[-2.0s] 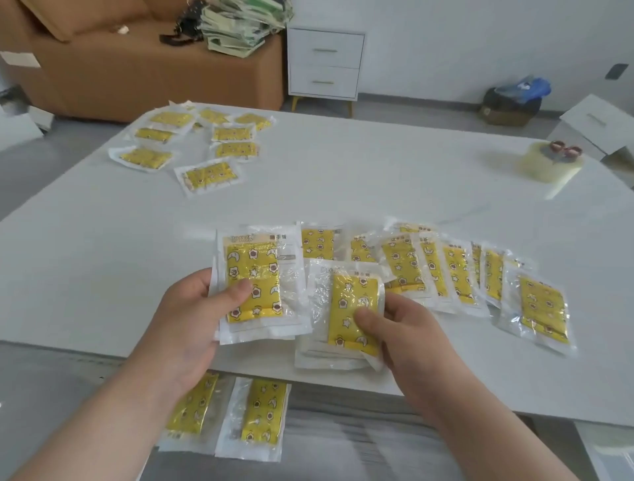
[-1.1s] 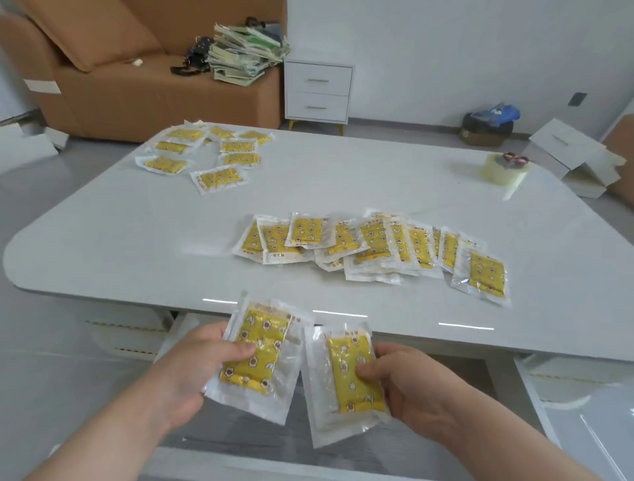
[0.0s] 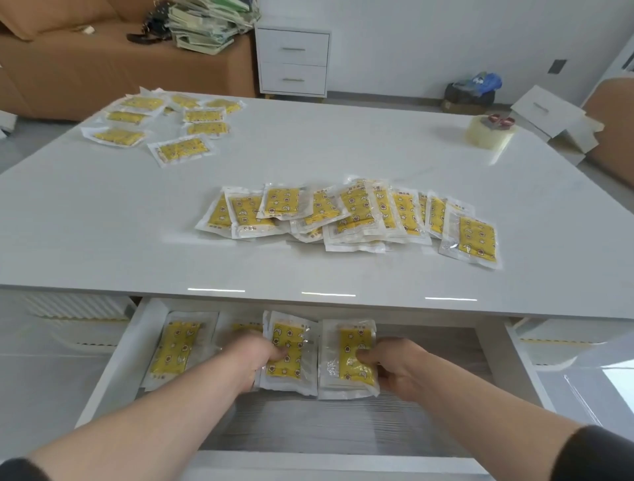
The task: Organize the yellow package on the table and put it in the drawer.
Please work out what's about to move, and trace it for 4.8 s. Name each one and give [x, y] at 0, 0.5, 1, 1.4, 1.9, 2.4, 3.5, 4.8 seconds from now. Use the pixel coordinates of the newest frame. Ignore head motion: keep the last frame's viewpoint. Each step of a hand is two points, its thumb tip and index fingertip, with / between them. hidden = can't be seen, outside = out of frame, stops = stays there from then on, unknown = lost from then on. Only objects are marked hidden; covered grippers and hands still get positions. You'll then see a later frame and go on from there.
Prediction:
left hand: [291, 352]/[268, 345] [277, 356]/[262, 345] [289, 381]/[296, 334] [300, 392]/[310, 320] [304, 385]/[316, 329] [344, 369]/[356, 331] [295, 388]/[311, 325] [277, 386]/[287, 332]
right hand: [356, 364]/[354, 358] [357, 361]/[367, 356] [371, 384]/[361, 342] [344, 397]/[340, 337] [357, 351]/[361, 341] [368, 355]/[370, 357] [350, 367]/[346, 340] [314, 372]/[309, 333]

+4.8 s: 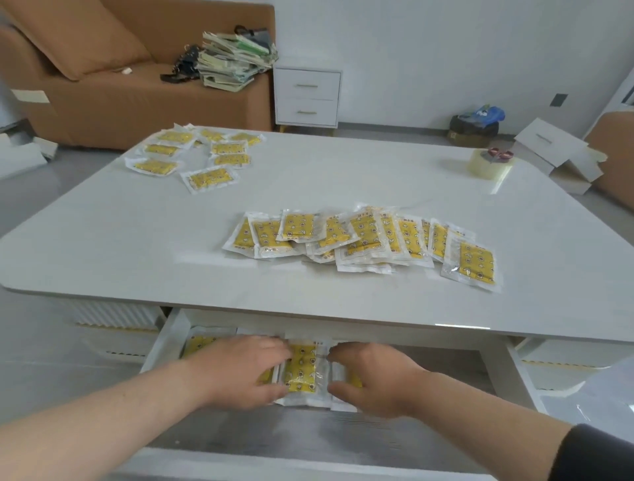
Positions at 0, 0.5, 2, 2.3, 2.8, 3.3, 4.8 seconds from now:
left hand: [294, 389]/[302, 344] [144, 269]/[173, 253] unknown
right hand: [326, 381]/[321, 346] [340, 294]/[317, 294] unknown

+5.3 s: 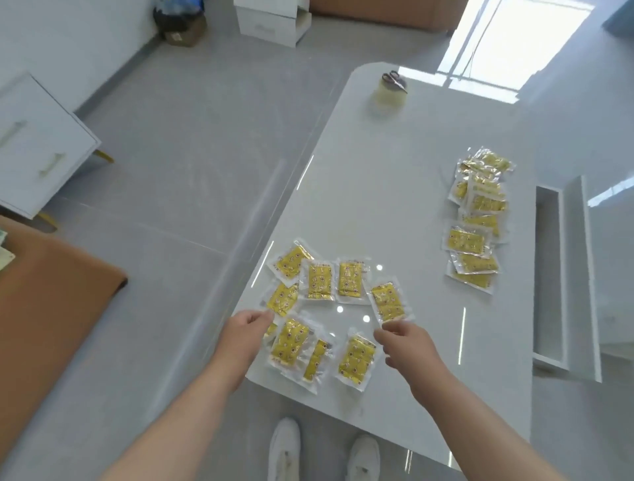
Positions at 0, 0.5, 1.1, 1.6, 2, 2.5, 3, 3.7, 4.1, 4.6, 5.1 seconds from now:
yellow packets in clear wrap: [290, 341] [292, 338] [300, 352] [310, 349] [312, 348] [317, 346] [311, 302] [333, 250] hidden hidden hidden
yellow packets in clear wrap: [358, 359] [357, 358] [355, 355] [390, 302] [381, 303] [379, 306] [388, 293] outside hidden hidden hidden
left hand: [271, 312]/[272, 326] [296, 347]/[275, 342] [301, 365]/[299, 360] [312, 357]/[298, 349] [313, 357]/[300, 349] [320, 355]/[316, 350] [314, 307]/[317, 296] [320, 257]/[347, 253] unknown
right hand: [374, 335]/[376, 331] [353, 354]/[369, 367] [353, 358]/[360, 361] [395, 305]/[395, 308] [389, 302]/[403, 292] [383, 305]/[397, 297] [388, 298]/[388, 285] outside unknown

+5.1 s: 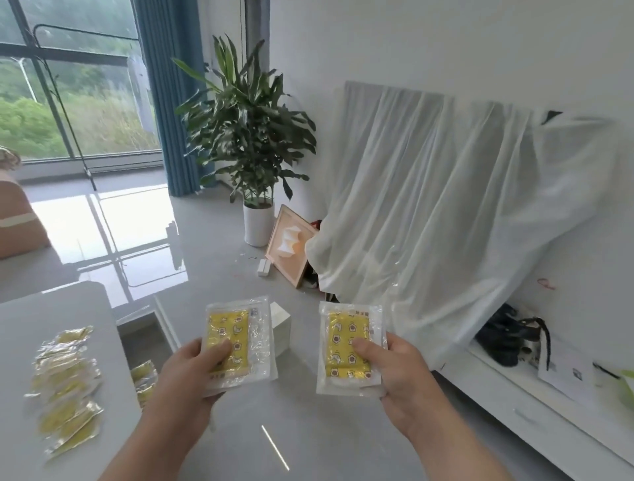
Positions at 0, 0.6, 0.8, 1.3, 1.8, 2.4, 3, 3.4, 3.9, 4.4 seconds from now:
yellow packets in clear wrap: [237, 343] [268, 237] [278, 219] [272, 190] [208, 182] [174, 179] [162, 203] [110, 243] [93, 314] [89, 354]
yellow packets in clear wrap: [350, 346] [335, 239] [333, 216] [307, 188] [242, 174] [182, 179] [149, 205] [105, 239] [88, 311] [83, 349]
left hand: [231, 346]/[237, 338] [261, 243]/[263, 240] [271, 225]/[271, 223] [264, 198]/[262, 197] [201, 192]/[199, 192] [166, 196]/[162, 195] [155, 223]/[150, 225] [107, 264]/[97, 268] [95, 329]/[90, 331] [81, 372]/[81, 372]
right hand: [352, 346]/[347, 336] [336, 237]/[333, 234] [334, 215]/[331, 212] [308, 186]/[304, 185] [243, 173]/[240, 175] [183, 177]/[179, 179] [150, 203]/[146, 205] [107, 237]/[102, 240] [89, 311]/[84, 313] [84, 349]/[83, 349]

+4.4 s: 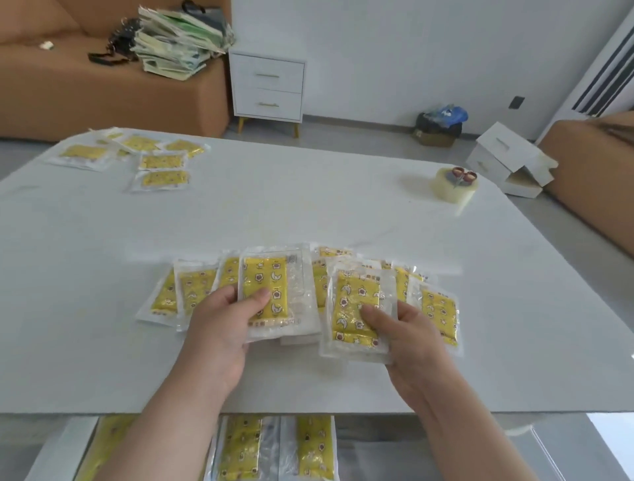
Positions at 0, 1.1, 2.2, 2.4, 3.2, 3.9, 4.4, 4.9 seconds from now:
yellow packets in clear wrap: [274, 292] [334, 480] [365, 449] [369, 457] stops
yellow packets in clear wrap: [358, 309] outside [415, 451] [411, 448] [415, 453] [419, 462] stops
left hand: [272, 291]/[268, 290] outside/[322, 480] [368, 438]/[363, 447] [339, 405]/[339, 431] [311, 396]/[344, 434] [310, 401]/[347, 435] outside/[371, 418] outside/[371, 412]
right hand: [358, 312]/[357, 310] outside/[422, 479] [411, 452]/[413, 451] [408, 443]/[413, 445] [426, 471]/[417, 412] [418, 471]/[414, 415] outside/[412, 410] outside/[409, 410]

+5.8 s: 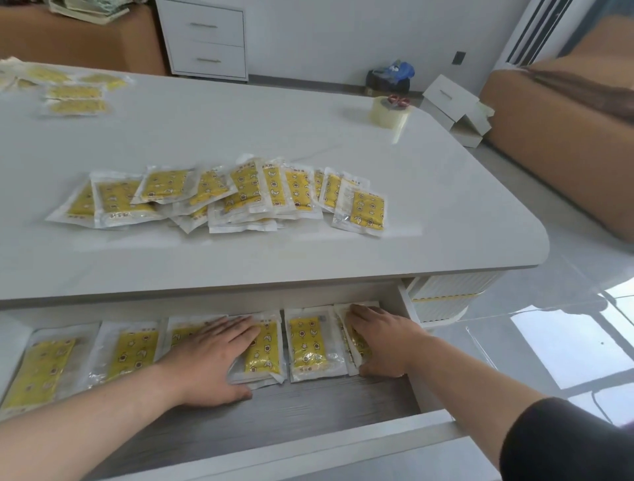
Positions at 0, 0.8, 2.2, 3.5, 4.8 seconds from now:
left hand: [263, 381]/[265, 310] [322, 363]/[329, 316] outside/[26, 236] unknown
right hand: [359, 366]/[346, 312] [353, 349]/[347, 303] [304, 231]/[283, 240] unknown

